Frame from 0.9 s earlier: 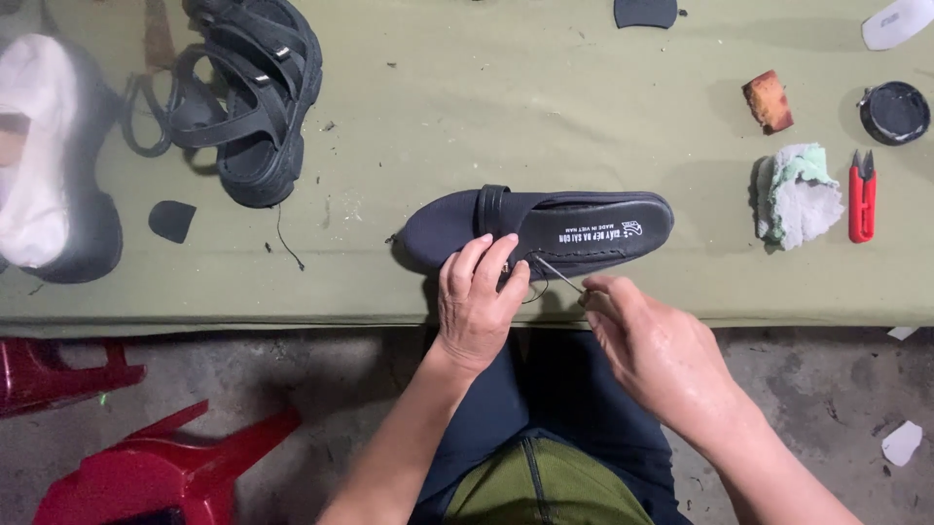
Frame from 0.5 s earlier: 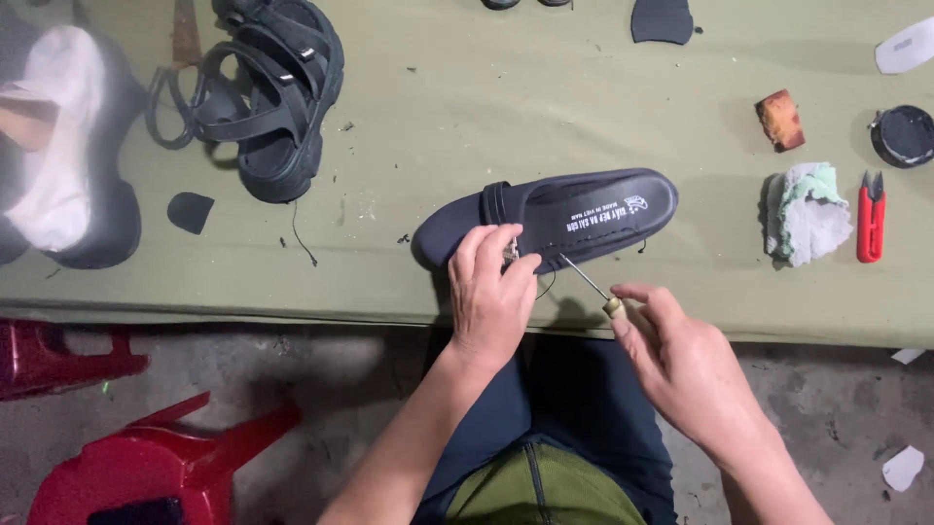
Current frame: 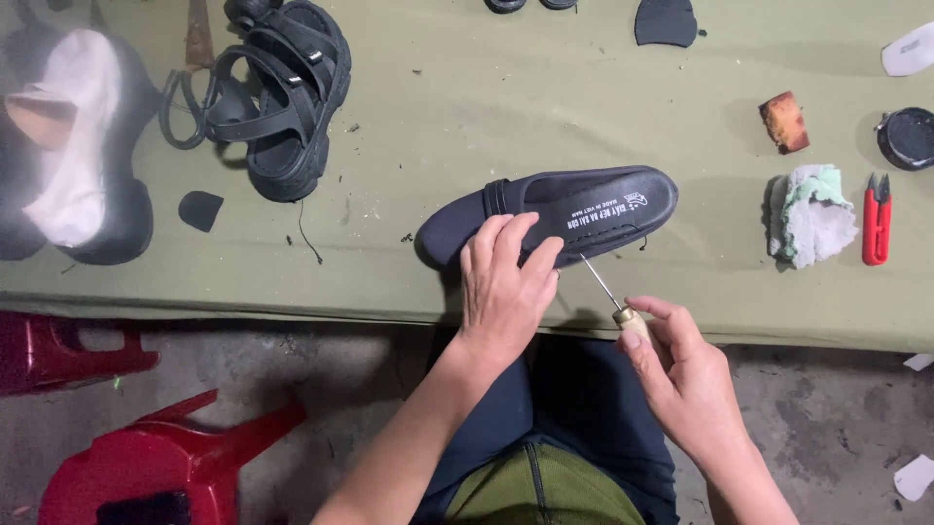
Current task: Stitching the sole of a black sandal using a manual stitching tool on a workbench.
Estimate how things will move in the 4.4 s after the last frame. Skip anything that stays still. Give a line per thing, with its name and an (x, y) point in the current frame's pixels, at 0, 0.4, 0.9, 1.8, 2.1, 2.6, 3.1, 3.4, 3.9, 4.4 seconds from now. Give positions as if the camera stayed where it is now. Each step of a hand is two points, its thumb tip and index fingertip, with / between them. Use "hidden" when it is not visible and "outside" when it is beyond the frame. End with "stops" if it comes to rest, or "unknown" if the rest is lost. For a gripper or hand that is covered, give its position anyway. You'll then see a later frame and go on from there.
black slip-on sandal with buckle: (549, 219) (551, 220) (550, 222) (551, 210) (551, 213) (559, 236) (553, 233) (554, 208) (560, 229) (561, 235)
stitching awl with wooden handle: (623, 312) (634, 324) (607, 319) (612, 304) (609, 297) (616, 301) (623, 317) (630, 316) (599, 307) (597, 311)
left hand: (538, 258)/(553, 244) (544, 250)/(551, 259) (449, 310)/(455, 307) (504, 262)/(523, 240) (498, 252)/(515, 252) (517, 250)/(534, 270) (514, 250)/(531, 276) (537, 241)/(538, 233) (539, 228)/(539, 237) (543, 236)/(545, 237)
right hand: (627, 337)/(630, 307) (640, 348)/(639, 317) (612, 342)/(609, 316) (619, 324)/(611, 297) (616, 316)/(611, 292) (624, 326)/(625, 294) (630, 338)/(629, 313) (639, 344)/(633, 314) (610, 336)/(594, 294) (604, 338)/(598, 298)

